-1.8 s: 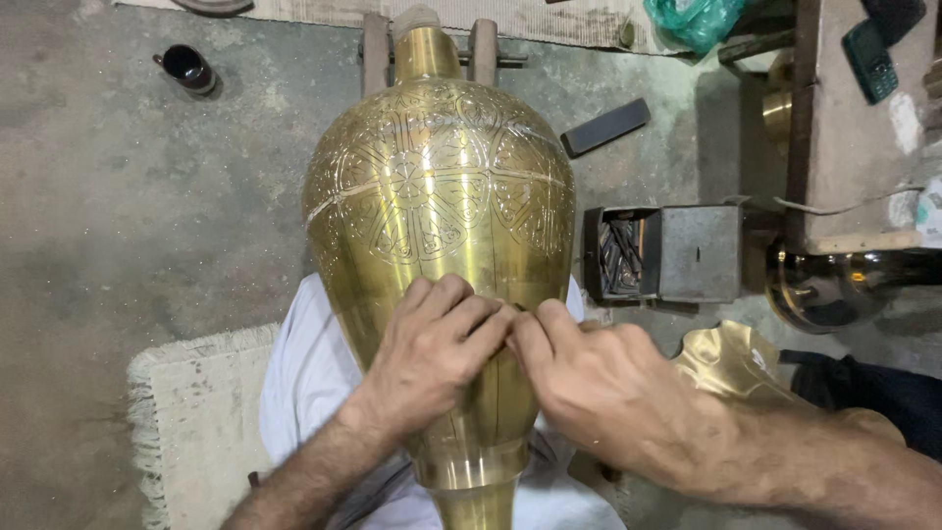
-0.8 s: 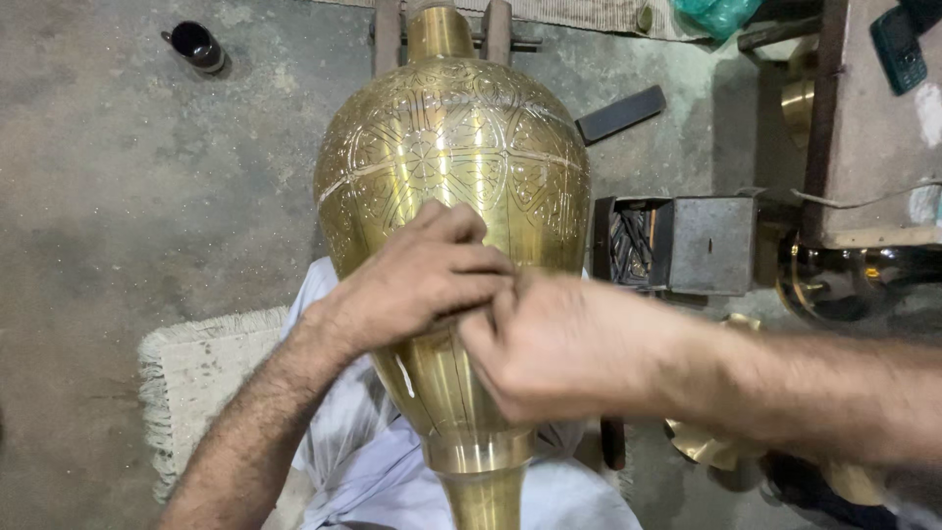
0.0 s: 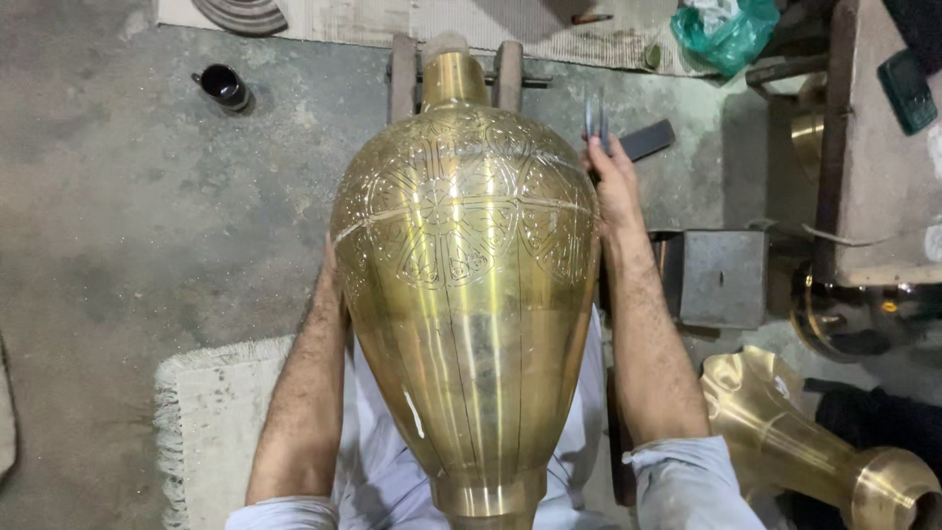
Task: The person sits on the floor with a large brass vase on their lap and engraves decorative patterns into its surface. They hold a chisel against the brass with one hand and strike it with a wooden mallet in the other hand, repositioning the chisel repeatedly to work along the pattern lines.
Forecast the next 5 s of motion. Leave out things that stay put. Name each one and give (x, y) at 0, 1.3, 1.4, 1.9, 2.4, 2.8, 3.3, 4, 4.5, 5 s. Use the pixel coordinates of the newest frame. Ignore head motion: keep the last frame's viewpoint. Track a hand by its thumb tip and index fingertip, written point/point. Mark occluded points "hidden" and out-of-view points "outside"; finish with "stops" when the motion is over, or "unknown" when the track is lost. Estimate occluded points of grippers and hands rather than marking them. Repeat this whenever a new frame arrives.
large engraved brass vase: (467, 287) (475, 280) (475, 280) (475, 280) (475, 280) (475, 280) (487, 295) (490, 337) (456, 311) (450, 273)
dark metal divider compass: (596, 125) (719, 217) (742, 270) (622, 318) (651, 324) (656, 372) (607, 430) (606, 462) (606, 462) hidden
left hand: (352, 160)/(386, 160) (359, 204)/(356, 171) (422, 254)/(435, 229) (543, 342)/(561, 301) (521, 325)/(543, 286) (335, 421)/(382, 438) outside/(472, 494) outside/(468, 503) outside/(399, 484) (445, 509)/(413, 447)
right hand: (592, 111)/(583, 113) (703, 213)/(711, 185) (708, 271)/(715, 239) (589, 320)/(595, 285) (618, 323)/(629, 291) (639, 370)/(657, 370) (586, 429)/(595, 424) (612, 368)/(606, 359) (619, 379)/(619, 358) (598, 371)/(602, 351)

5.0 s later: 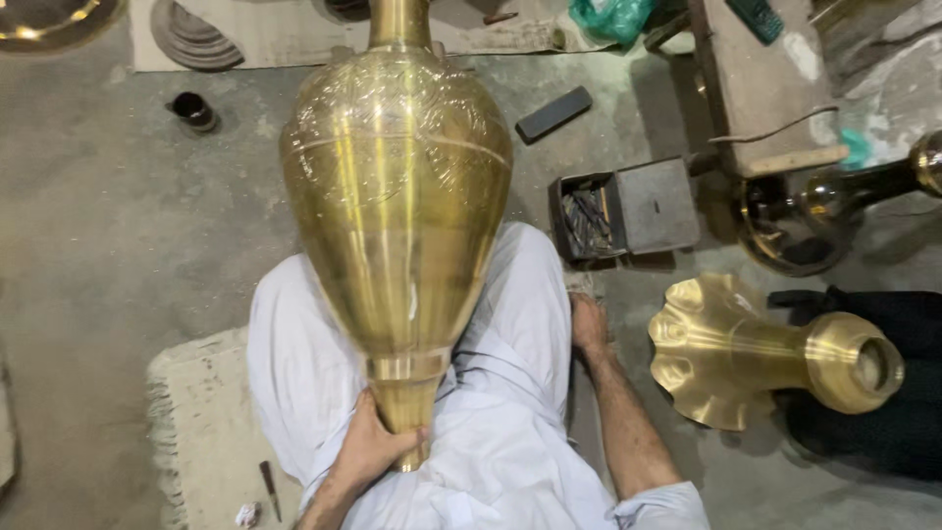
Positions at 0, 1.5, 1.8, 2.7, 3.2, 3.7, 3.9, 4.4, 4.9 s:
dark steel chisel: hidden (380, 378) (326, 314) (392, 213) (455, 256) (469, 269) (471, 273) (456, 265) (425, 274)
flat wooden mallet stick: (601, 368) (601, 368) (601, 368) (576, 310) (519, 277) (562, 268) (557, 290) (542, 257) (492, 202)
left hand: (427, 424)/(393, 379) (371, 383)/(369, 357) (323, 309)/(323, 293) (408, 218)/(406, 183) (440, 240)/(464, 217) (438, 236)/(483, 219) (440, 234)/(483, 223) (423, 239)/(459, 223) (396, 262)/(395, 235)
right hand: (557, 292)/(559, 275) (392, 394)/(398, 377) (568, 301)/(580, 286) (545, 330)/(554, 316) (515, 309)/(533, 261) (533, 296)/(566, 249) (536, 308)/(570, 262) (543, 275)/(570, 213) (541, 195)/(494, 159)

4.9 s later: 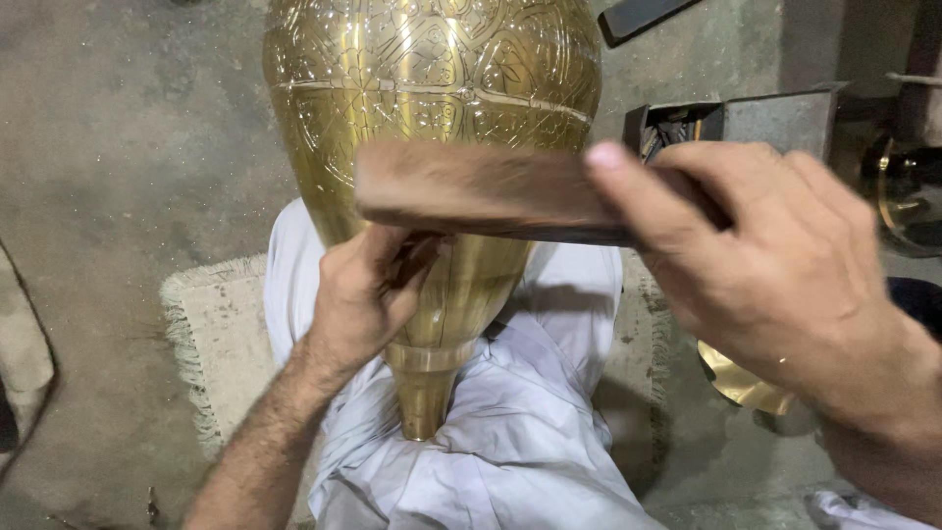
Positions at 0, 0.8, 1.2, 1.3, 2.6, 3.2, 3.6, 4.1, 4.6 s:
dark steel chisel: (457, 245) (391, 259) hidden hidden (518, 237) (526, 253) (524, 248) (514, 240) (299, 244)
flat wooden mallet stick: (567, 196) (663, 159) (574, 237) (526, 235) (626, 276) (609, 284) (656, 280) (615, 286) (622, 234)
left hand: (422, 260)/(423, 229) (425, 266)/(383, 251) (438, 294)/(396, 253) (434, 286)/(390, 249) (462, 246)/(540, 223) (489, 242)/(544, 242) (490, 239)/(549, 231) (464, 246)/(537, 225) (329, 265)/(305, 222)
right hand: (653, 224)/(593, 173) (595, 188)/(486, 109) (517, 267)/(390, 235) (518, 260)/(390, 214) (598, 302)/(676, 261) (563, 323)/(625, 279) (580, 316)/(660, 270) (593, 320)/(664, 282) (562, 290)/(579, 270)

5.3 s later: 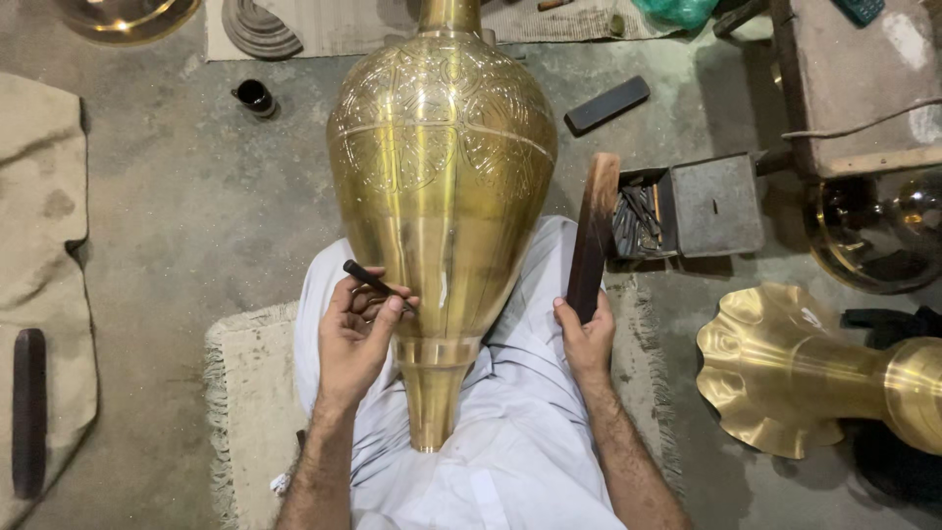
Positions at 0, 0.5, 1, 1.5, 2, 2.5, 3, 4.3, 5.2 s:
dark steel chisel: (377, 284) (374, 300) (374, 293) (375, 273) (377, 261) (444, 179) (437, 178) (464, 192) (465, 197)
flat wooden mallet stick: (592, 243) (586, 243) (585, 242) (585, 238) (588, 238) (594, 225) (598, 215) (533, 151) (519, 156)
left hand: (394, 301)/(383, 273) (391, 318)/(380, 288) (392, 313)/(381, 283) (393, 294)/(380, 262) (395, 282)/(383, 250) (449, 210)/(443, 163) (444, 209)/(442, 169) (454, 217)/(459, 184) (454, 217)/(463, 181)
right hand: (555, 295)/(567, 284) (553, 295)/(564, 282) (553, 293)/(563, 283) (553, 289)/(563, 278) (558, 287)/(565, 279) (574, 297)/(591, 254) (575, 281)/(588, 248) (568, 192)/(582, 141) (554, 183)/(560, 135)

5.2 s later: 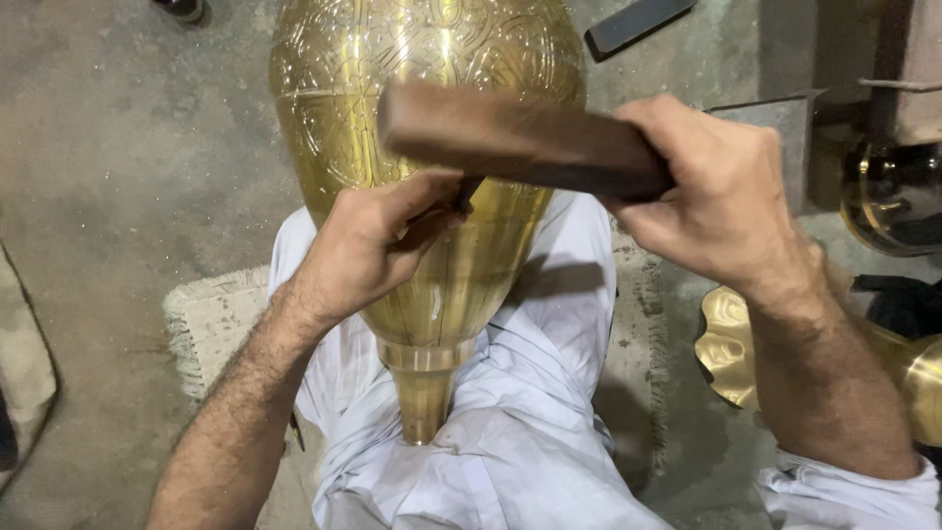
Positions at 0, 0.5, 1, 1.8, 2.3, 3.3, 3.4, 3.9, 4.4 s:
dark steel chisel: (467, 193) (467, 191) (468, 197) (467, 184) (467, 190) (465, 201) (465, 201) (458, 214) (466, 207)
flat wooden mallet stick: (545, 144) (538, 144) (546, 149) (582, 105) (639, 96) (584, 171) (597, 166) (568, 174) (561, 157)
left hand: (451, 220)/(465, 172) (449, 220)/(463, 170) (451, 221)/(469, 172) (453, 221)/(464, 171) (452, 224)/(466, 175) (453, 237)/(464, 184) stops
right hand: (590, 184)/(609, 122) (591, 176)/(607, 117) (605, 176)/(611, 119) (586, 167)/(606, 105) (611, 164)/(630, 113) (624, 194)/(635, 163) (627, 191)/(634, 160) (605, 190)/(603, 156) (598, 180)/(606, 144)

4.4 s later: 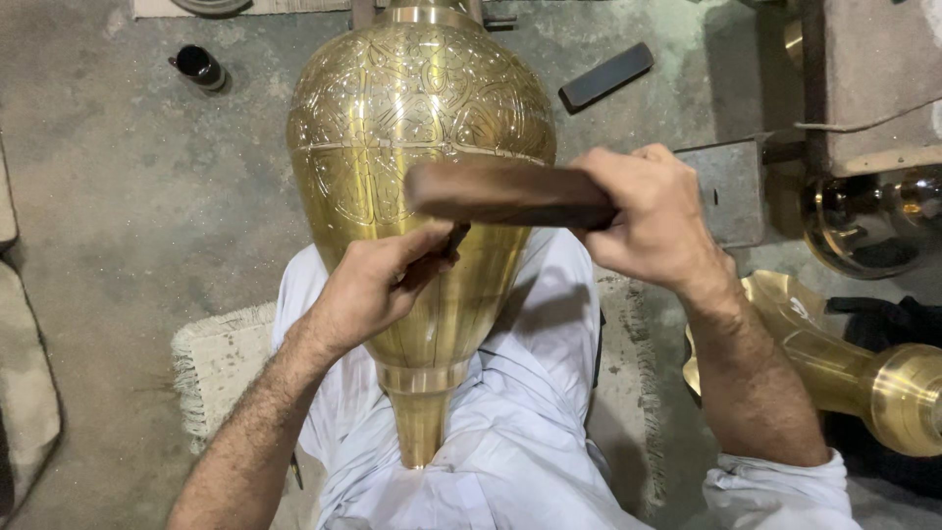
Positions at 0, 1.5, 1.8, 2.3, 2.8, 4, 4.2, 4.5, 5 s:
dark steel chisel: (455, 241) (509, 268) (514, 284) (512, 290) (510, 293) (502, 291) (496, 286) (495, 291) (490, 294)
flat wooden mallet stick: (533, 197) (574, 321) (538, 333) (567, 327) (566, 330) (562, 334) (534, 304) (575, 327) (574, 342)
left hand: (441, 269)/(454, 227) (476, 275)/(510, 259) (485, 279)/(531, 278) (485, 292)/(523, 287) (482, 300)/(522, 292) (480, 291)/(513, 289) (471, 291)/(498, 282) (473, 294)/(503, 289) (465, 291)/(499, 287)
right hand: (565, 215)/(568, 186) (539, 349)/(550, 330) (505, 361)/(527, 334) (531, 347)/(564, 336) (530, 351)/(562, 335) (525, 342)/(561, 325) (511, 345)/(540, 321) (519, 332)/(535, 340) (529, 338)/(545, 341)

